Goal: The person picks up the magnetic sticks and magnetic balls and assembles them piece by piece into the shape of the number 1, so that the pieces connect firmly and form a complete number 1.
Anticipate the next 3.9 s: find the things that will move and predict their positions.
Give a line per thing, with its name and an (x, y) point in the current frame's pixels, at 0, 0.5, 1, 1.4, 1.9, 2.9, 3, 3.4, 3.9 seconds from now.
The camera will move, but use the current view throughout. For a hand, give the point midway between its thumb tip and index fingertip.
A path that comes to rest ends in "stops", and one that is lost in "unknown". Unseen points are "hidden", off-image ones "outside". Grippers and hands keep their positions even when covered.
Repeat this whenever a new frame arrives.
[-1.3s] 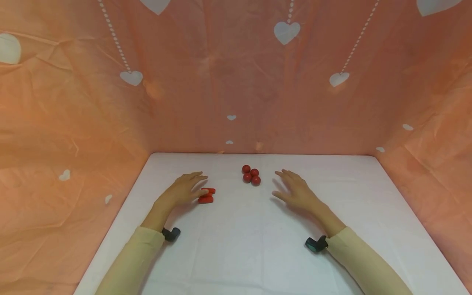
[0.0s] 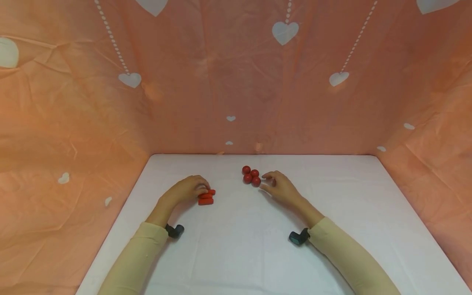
red magnetic stick: (210, 192) (210, 192) (212, 190) (216, 189) (221, 189) (232, 191) (233, 191) (238, 193) (244, 197)
left hand: (205, 191) (205, 192) (206, 191) (210, 189) (216, 190) (227, 193) (228, 192) (233, 195) (239, 200)

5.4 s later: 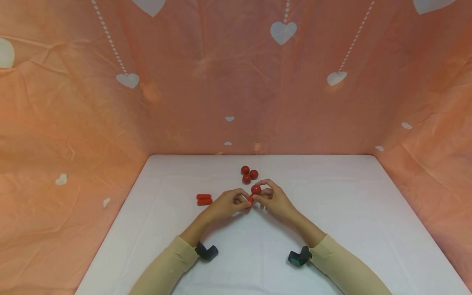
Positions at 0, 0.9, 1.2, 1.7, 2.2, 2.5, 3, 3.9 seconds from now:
red magnetic stick: (250, 200) (252, 200) (253, 200) (255, 198) (256, 198) (256, 198) (256, 197) (259, 193)
red magnetic ball: (256, 190) (258, 189) (259, 188) (261, 187) (262, 187) (262, 186) (263, 185) (267, 182)
red magnetic ball: (246, 179) (246, 179) (246, 179) (246, 179) (246, 179) (246, 179) (246, 181) (247, 190)
left hand: (248, 204) (249, 203) (245, 194) (243, 180) (245, 179) (245, 180) (244, 182) (245, 191)
right hand: (251, 192) (254, 190) (255, 190) (257, 188) (258, 188) (259, 187) (259, 187) (263, 184)

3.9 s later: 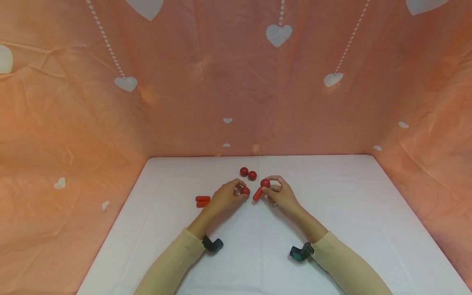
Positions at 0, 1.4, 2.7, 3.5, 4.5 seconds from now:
left hand: (244, 192) (250, 200) stops
right hand: (261, 185) (265, 181) (264, 181) (255, 193) (251, 199)

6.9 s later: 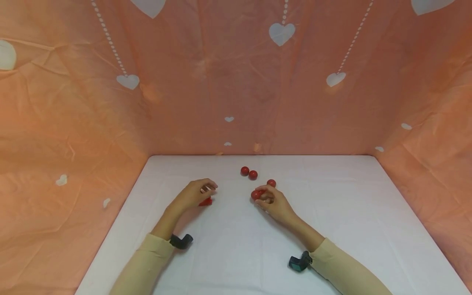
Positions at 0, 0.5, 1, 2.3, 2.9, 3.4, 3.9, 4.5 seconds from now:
red magnetic stick: (204, 197) (204, 197) (205, 197) (221, 190) (234, 193) (240, 196) (245, 200) (249, 201)
left hand: (213, 191) (203, 196) (200, 198) (217, 191) (229, 196) (235, 199) (241, 204) (245, 204)

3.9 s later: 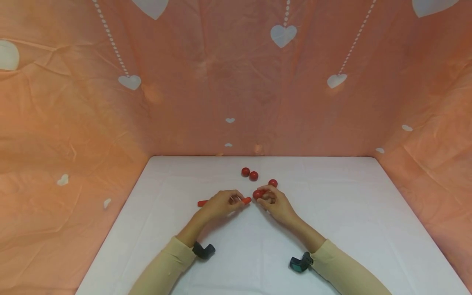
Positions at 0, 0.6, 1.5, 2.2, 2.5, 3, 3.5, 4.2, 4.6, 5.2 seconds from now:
left hand: (241, 205) (246, 205) (247, 204) (242, 193) (240, 185) (239, 176) (242, 173) (244, 172) (242, 174) (242, 176)

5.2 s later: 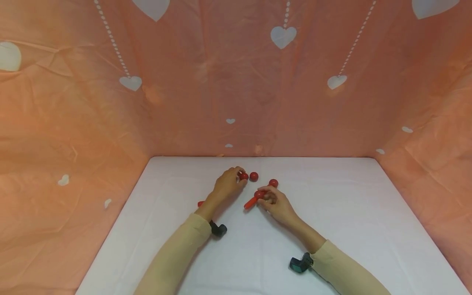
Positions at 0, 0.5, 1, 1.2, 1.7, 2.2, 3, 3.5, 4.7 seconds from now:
red magnetic ball: (244, 177) (241, 182) (238, 190) (237, 192) (234, 198) (235, 207) (241, 209) stops
left hand: (242, 178) (240, 183) (237, 191) (235, 193) (231, 201) (232, 209) (238, 212) (238, 212) (228, 206)

